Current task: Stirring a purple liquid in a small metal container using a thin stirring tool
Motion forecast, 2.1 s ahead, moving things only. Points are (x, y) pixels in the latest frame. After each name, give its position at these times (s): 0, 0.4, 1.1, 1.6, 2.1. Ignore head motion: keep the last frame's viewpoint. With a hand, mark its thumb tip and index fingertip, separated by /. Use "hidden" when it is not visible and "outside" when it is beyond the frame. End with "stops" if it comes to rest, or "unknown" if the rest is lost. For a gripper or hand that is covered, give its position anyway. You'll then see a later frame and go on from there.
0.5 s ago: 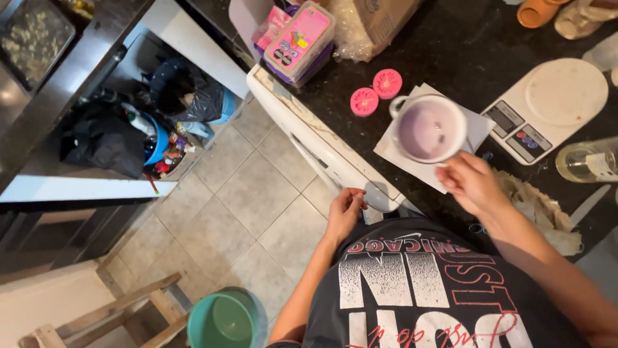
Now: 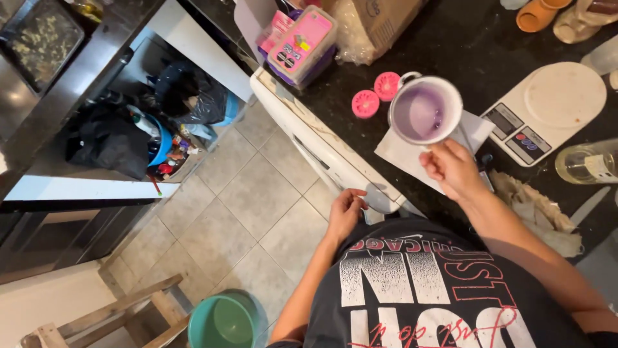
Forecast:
white enamel pot with two handles: (425, 110) (424, 122) (429, 134) (431, 122) (404, 136)
left hand: (358, 202)/(366, 194) (362, 204)/(370, 195) (361, 202)/(368, 194) (354, 168)/(357, 156) (346, 126)/(371, 105)
right hand: (430, 139)/(433, 145) (438, 150)/(441, 154) (448, 158)/(446, 163) (440, 154)/(441, 157) (420, 167)/(417, 172)

